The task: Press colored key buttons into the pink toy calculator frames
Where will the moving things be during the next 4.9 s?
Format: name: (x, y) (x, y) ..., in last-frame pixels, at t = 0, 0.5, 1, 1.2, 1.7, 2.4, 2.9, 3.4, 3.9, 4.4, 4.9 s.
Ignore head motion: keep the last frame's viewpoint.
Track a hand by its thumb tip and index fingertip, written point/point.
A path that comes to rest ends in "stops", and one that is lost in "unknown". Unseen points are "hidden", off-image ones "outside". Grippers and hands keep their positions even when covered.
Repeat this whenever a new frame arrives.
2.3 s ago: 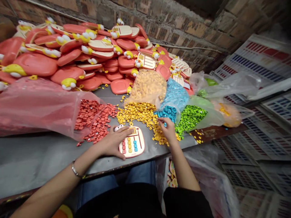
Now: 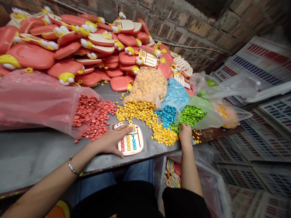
green key button: hidden (146, 126) (135, 129) (135, 130) (134, 128) (134, 129) (140, 146) stops
right hand: (181, 127)/(178, 125) (150, 126)/(146, 124) (136, 128)/(134, 129) (137, 131)/(133, 130) (139, 132)/(135, 129) (137, 129)/(135, 131) (137, 127)/(134, 128) (135, 128)/(132, 130) (137, 135)/(132, 128) (193, 134)/(193, 131) (168, 132)/(167, 130)

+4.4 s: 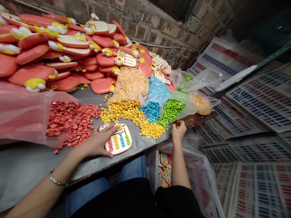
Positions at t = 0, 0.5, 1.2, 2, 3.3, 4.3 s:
right hand: (176, 124)/(176, 122) (153, 126)/(152, 124) (127, 134)/(125, 136) (141, 134)/(139, 135) (126, 126)/(125, 129) (124, 127)/(121, 125)

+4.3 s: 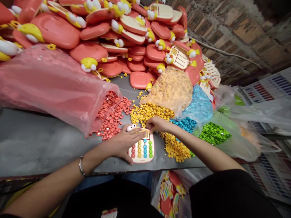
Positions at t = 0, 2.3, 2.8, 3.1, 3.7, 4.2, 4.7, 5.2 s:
pink toy calculator frame: (179, 58) hidden (153, 131) (142, 148) (147, 148) (142, 143) (144, 142) (142, 147)
left hand: (134, 163)/(148, 135) (129, 133)/(136, 122) (128, 129)/(132, 123) (126, 125)/(129, 120) (118, 123)/(125, 122) (127, 129)/(130, 128) (138, 156)/(143, 133) (136, 154)/(142, 135)

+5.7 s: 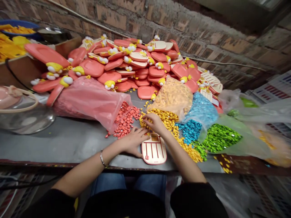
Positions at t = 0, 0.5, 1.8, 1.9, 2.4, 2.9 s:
right hand: (143, 121)/(142, 120) (158, 127)/(156, 127) (149, 141)/(147, 138) (149, 128)/(147, 128) (143, 115)/(141, 115) (161, 140)/(159, 143)

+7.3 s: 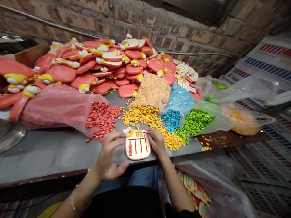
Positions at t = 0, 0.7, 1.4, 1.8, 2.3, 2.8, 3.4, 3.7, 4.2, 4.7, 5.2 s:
yellow key button: hidden hidden hidden (146, 123) (143, 132) (134, 141) (134, 148) stops
yellow key button: hidden hidden hidden hidden hidden hidden hidden (144, 128) (141, 135) (134, 144) (134, 144)
left hand: (132, 151)/(130, 134) (130, 157)/(136, 130) (130, 159)/(137, 135) (130, 158)/(137, 135) (131, 156)/(136, 136) (130, 156)/(136, 136) (131, 154)/(135, 133) (130, 153)/(135, 133) (131, 153)/(135, 133) (129, 155)/(134, 132) (130, 156)/(135, 134)
right hand: (148, 134)/(146, 135) (136, 139)/(136, 139) (137, 122)/(135, 122) (147, 123)/(145, 123) (144, 134)/(142, 135) (135, 139)/(134, 142) (150, 124)/(146, 126) (145, 129)/(144, 128) (142, 136)/(141, 136) (145, 135)/(144, 134) (148, 130)/(146, 130)

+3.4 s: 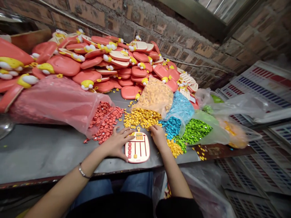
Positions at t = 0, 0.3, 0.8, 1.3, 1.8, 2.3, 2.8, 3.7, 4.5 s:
yellow key button: hidden (146, 134) (142, 140) (135, 150) stops
left hand: (130, 160)/(136, 138) (130, 159)/(135, 137) (130, 159)/(135, 138) (129, 161)/(135, 136) (129, 162)/(136, 139) (127, 161)/(135, 139) (126, 160)/(136, 142) (128, 160)/(136, 146) (128, 160)/(135, 142)
right hand: (151, 129)/(147, 131) (147, 134)/(146, 134) (143, 141)/(142, 142) (147, 141)/(145, 140) (150, 135)/(147, 136) (141, 140)/(138, 144) (153, 134)/(151, 135) (145, 135)/(141, 136) (144, 136)/(142, 138)

